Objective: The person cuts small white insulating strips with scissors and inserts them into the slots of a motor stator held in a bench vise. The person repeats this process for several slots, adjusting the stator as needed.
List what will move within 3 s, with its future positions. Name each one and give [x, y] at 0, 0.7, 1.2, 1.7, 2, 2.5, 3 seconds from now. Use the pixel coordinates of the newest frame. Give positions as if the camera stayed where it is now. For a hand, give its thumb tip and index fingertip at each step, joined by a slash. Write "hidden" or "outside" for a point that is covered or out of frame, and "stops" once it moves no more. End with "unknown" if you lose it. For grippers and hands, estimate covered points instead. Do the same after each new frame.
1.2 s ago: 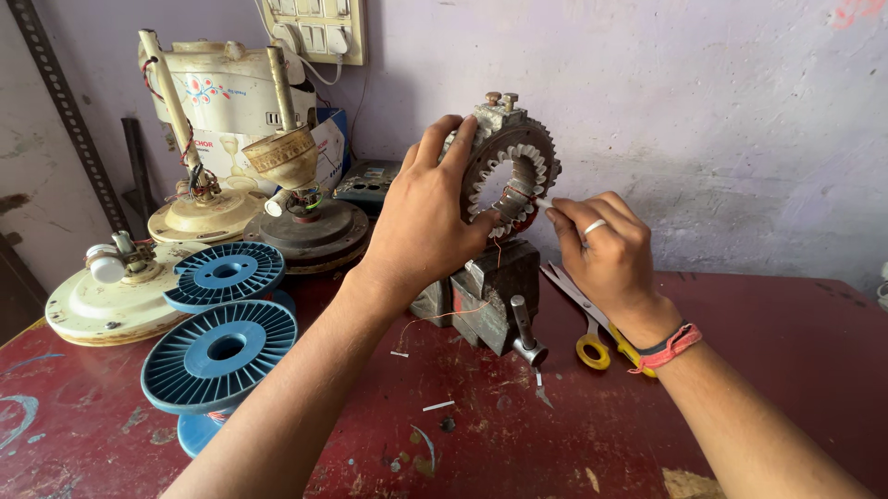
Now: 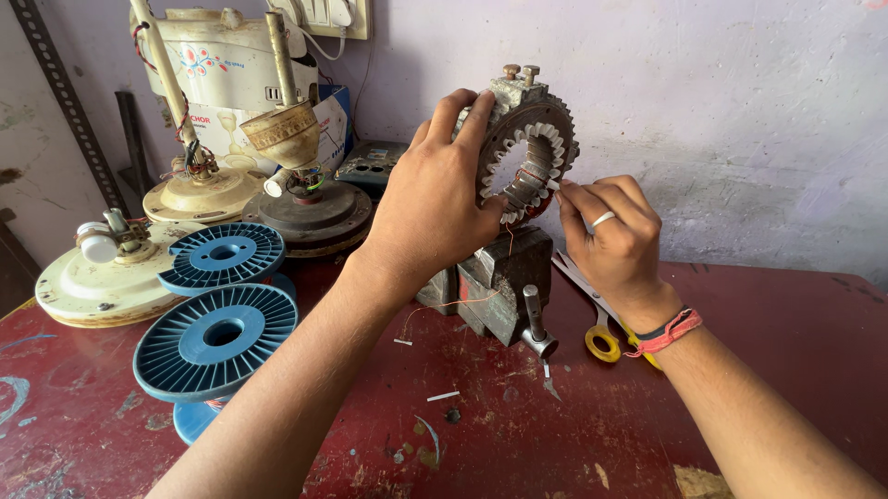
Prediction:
small white insulating strip: [552, 184] [549, 183] [549, 184] [560, 187] [569, 175] hidden hidden
left hand: [486, 200]/[480, 92] [492, 200]/[478, 92] [496, 199]/[480, 92] [530, 173]/[534, 113] [570, 189]/[571, 182] [576, 174]/[572, 185] [549, 220]/[533, 231]
right hand: [564, 195]/[565, 187] [557, 198]/[558, 184] [562, 185]/[558, 191] [580, 186]/[567, 181] [581, 185]/[573, 177] [588, 187]/[591, 191] [578, 207]/[584, 217]

